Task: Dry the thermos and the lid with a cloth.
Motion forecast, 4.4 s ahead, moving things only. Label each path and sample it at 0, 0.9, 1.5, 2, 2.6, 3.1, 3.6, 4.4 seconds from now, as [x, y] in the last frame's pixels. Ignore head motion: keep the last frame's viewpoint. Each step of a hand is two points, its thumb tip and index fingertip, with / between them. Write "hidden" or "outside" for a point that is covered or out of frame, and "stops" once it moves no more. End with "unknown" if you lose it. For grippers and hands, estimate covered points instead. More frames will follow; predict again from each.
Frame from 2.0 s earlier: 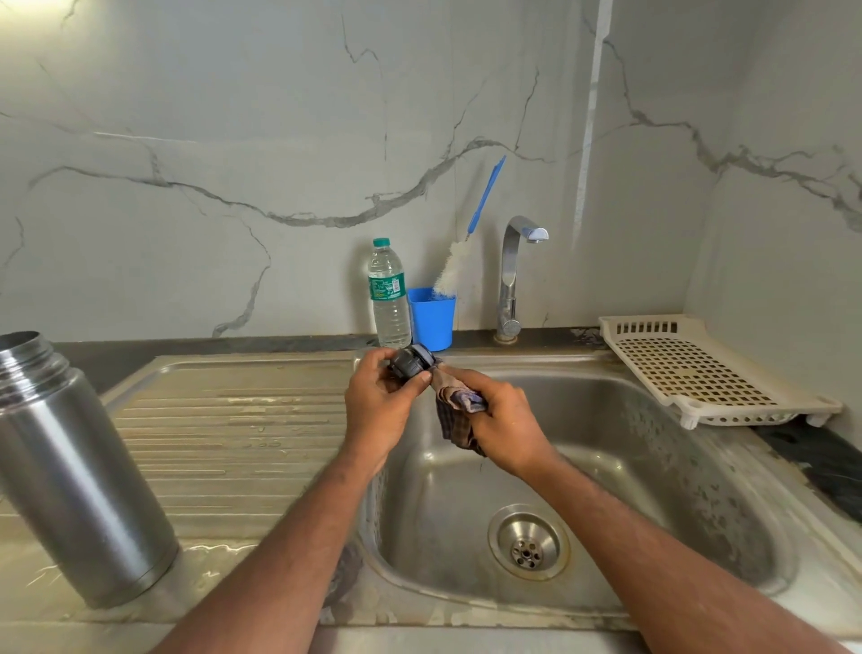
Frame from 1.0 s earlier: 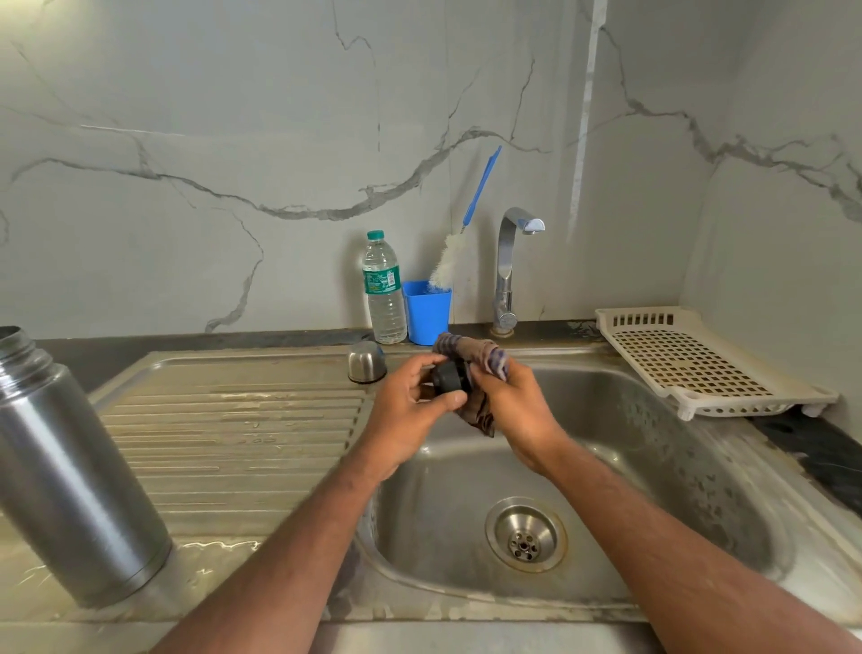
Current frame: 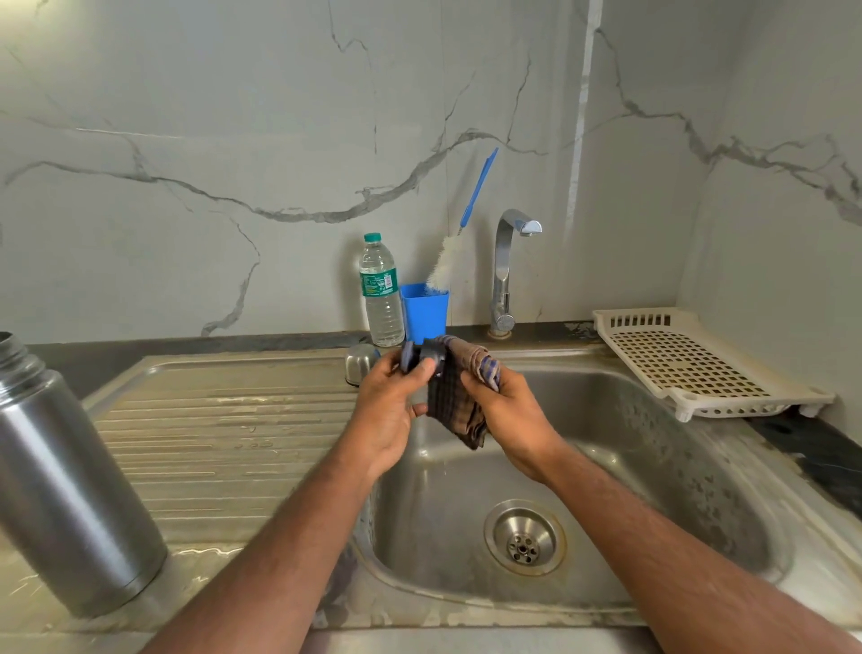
black thermos stopper: [423, 359] [435, 385] [431, 381] [411, 368] [422, 375] [416, 371] [422, 348] [440, 372]
checkered cloth: [462, 388] [455, 372] [459, 375] [455, 389] [463, 394] [461, 387] [450, 407] [460, 433]
left hand: [437, 369]/[428, 353] [432, 368]/[444, 375] [444, 395]/[441, 374] [430, 384]/[417, 353] [431, 384]/[428, 367] [431, 387]/[425, 355] [433, 368]/[413, 338] [443, 399]/[432, 354]
right hand: [464, 373]/[450, 348] [466, 385]/[441, 343] [469, 383]/[445, 347] [462, 385]/[441, 360] [470, 393]/[446, 357] [471, 394]/[444, 359] [455, 390]/[437, 379] [468, 409]/[451, 412]

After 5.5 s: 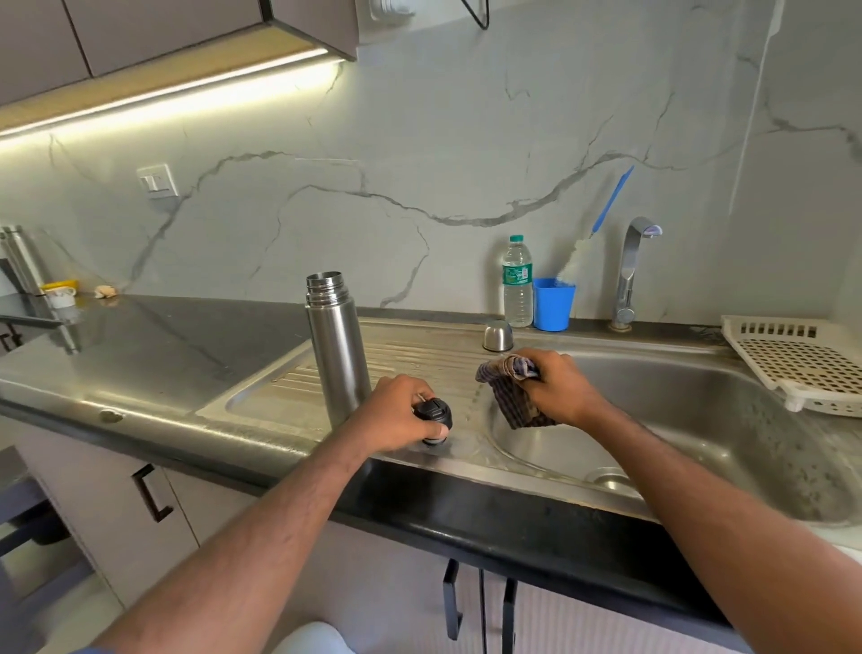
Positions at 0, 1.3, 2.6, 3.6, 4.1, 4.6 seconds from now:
black thermos stopper: [432, 418] [408, 408] stops
steel cup-shaped thermos lid: [497, 336] [500, 334] [552, 359] [567, 354] [543, 327] [575, 349]
checkered cloth: [512, 391] [590, 377] [576, 347] [587, 329] [572, 325] [596, 320]
left hand: [446, 435]/[435, 402] [520, 356]/[502, 333] [587, 362]/[582, 333] [594, 367]/[580, 323] [569, 319]/[562, 311] [594, 355]/[582, 323]
right hand: [523, 377]/[504, 362] [592, 360]/[589, 355] [600, 371]/[573, 328] [611, 351]/[589, 306] [587, 347]/[575, 306] [601, 334]/[587, 301]

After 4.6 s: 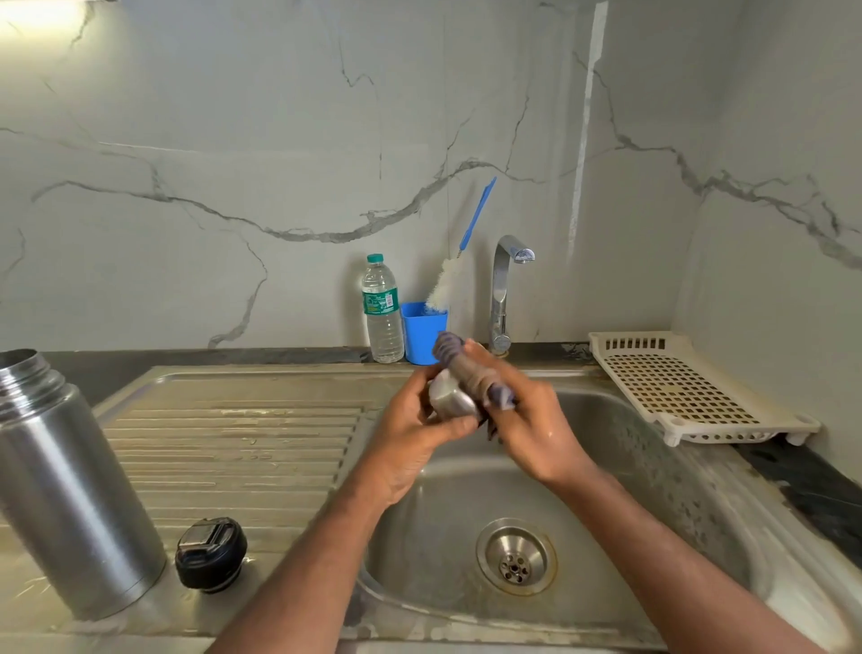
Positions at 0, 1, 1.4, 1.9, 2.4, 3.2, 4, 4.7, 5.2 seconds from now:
steel cup-shaped thermos lid: [453, 396] [455, 391] [420, 377] [431, 398] [470, 393] [453, 387] [305, 567] [298, 556] [298, 556]
checkered cloth: [474, 375] [487, 371] [453, 384] [469, 416] [511, 427] [503, 415] [382, 453] [425, 455] [629, 381]
left hand: [475, 420]/[457, 373] [473, 423]/[457, 360] [458, 400]/[432, 354] [437, 379]/[443, 396] [473, 426]/[478, 365] [468, 423]/[460, 358] [309, 607]/[328, 525] [377, 497]/[359, 470] [567, 451]/[555, 433]
right hand: [481, 393]/[461, 349] [488, 372]/[466, 349] [474, 399]/[453, 359] [478, 421]/[448, 400] [497, 396]/[482, 387] [501, 390]/[481, 380] [380, 461]/[361, 461] [429, 444]/[432, 431] [651, 357]/[662, 353]

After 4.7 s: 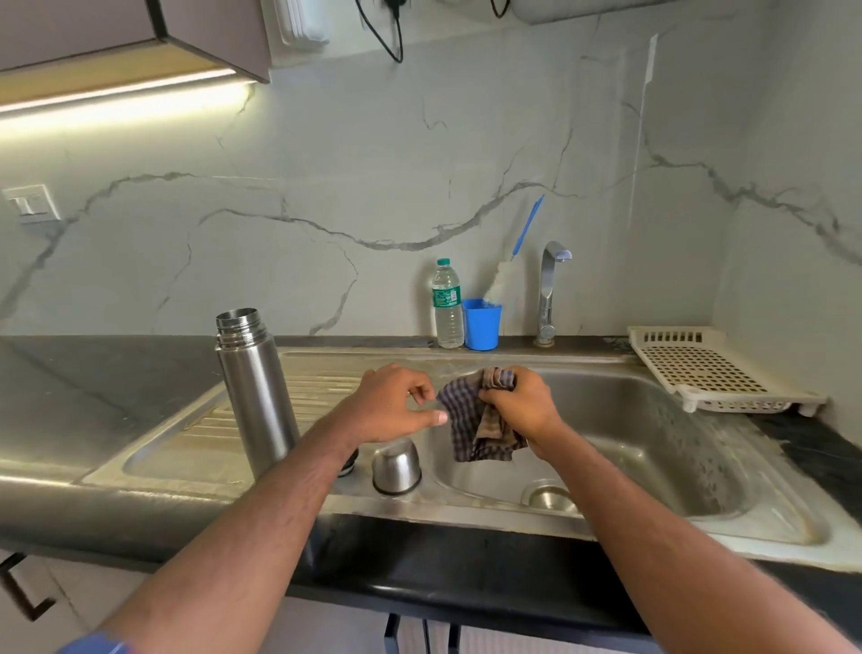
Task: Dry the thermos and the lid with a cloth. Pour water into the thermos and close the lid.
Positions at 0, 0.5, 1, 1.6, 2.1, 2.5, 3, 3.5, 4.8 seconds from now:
checkered cloth: [481, 415] [665, 361] [704, 361] [717, 376] stops
clear plastic water bottle with green label: [447, 305] [447, 305] [447, 305] [447, 305] [447, 305] [447, 305] [446, 308] [462, 324] [551, 442]
green bottle cap: [443, 262] [443, 262] [443, 262] [443, 262] [443, 262] [443, 262] [437, 263] [473, 297] [599, 387]
left hand: [449, 417]/[435, 402] [593, 405]/[585, 393] [647, 402]/[640, 389] [551, 351]/[541, 349] [447, 322]/[440, 320] [435, 321]/[428, 319] [429, 327]/[419, 325] [464, 337]/[440, 307] [589, 446]/[570, 415]
right hand: [485, 392]/[487, 383] [666, 334]/[678, 332] [714, 339]/[722, 331] [626, 328]/[623, 328] [494, 311]/[492, 310] [452, 292]/[456, 271] [433, 269]/[433, 260] [468, 302]/[468, 295] [606, 397]/[590, 377]

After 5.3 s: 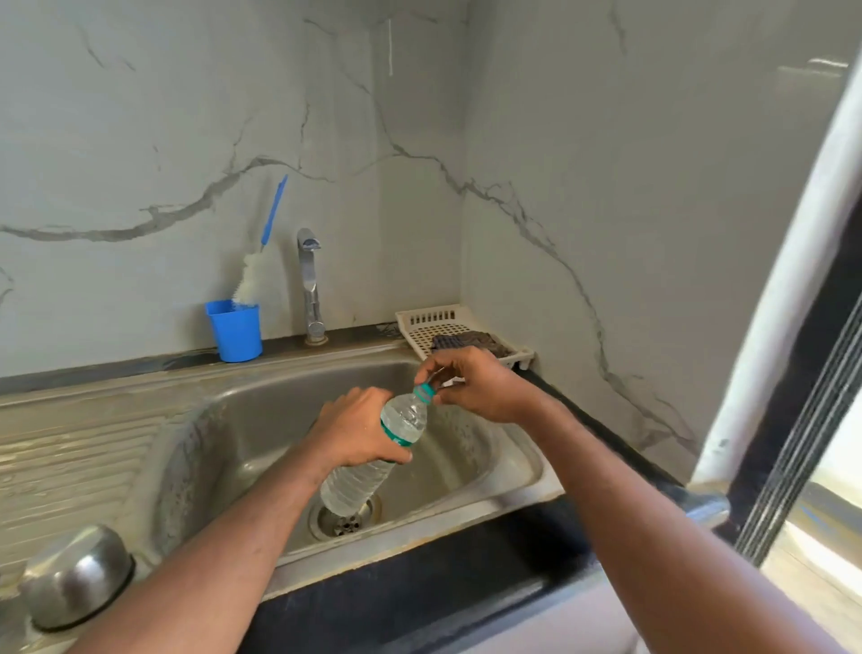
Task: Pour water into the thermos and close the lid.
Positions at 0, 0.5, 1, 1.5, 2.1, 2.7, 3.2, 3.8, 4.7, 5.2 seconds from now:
stainless steel thermos: outside outside outside outside outside outside [271, 396] [290, 429] [274, 430] [277, 426]
clear plastic water bottle with green label: [377, 450] [446, 423] [417, 399] [278, 403] [114, 426] [199, 406] [373, 390] [376, 388] [374, 366] [375, 350]
green bottle cap: [424, 392] [518, 393] [521, 400] stops
left hand: [412, 461]/[392, 426] [482, 433]/[458, 400] [451, 395]/[426, 364] [297, 367]/[244, 337] outside outside [308, 399]/[266, 357] [321, 429]/[292, 385] [305, 434]/[279, 387] [303, 427]/[276, 383]
right hand: [440, 401]/[421, 386] [519, 400]/[526, 397] [407, 438]/[416, 375] [246, 426]/[284, 379] [51, 470]/[115, 394] [150, 441]/[197, 376] [349, 407]/[373, 366] [355, 408]/[371, 360] [365, 384]/[362, 335] [369, 371]/[363, 322]

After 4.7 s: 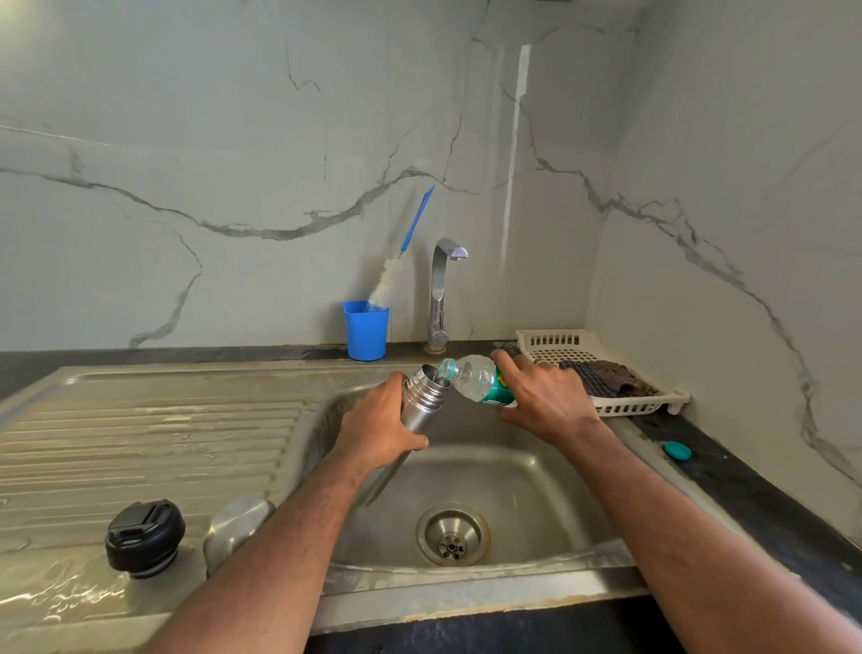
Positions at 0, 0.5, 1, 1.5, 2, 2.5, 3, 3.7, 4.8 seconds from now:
clear plastic water bottle with green label: [505, 384] [508, 368] [508, 365] [507, 368] [511, 366] [513, 366] stops
right hand: [496, 403]/[498, 351] [500, 389]/[500, 337] [500, 387]/[499, 332] [502, 389]/[496, 333] [505, 388]/[498, 331] [508, 388]/[499, 330] [509, 388]/[498, 330] stops

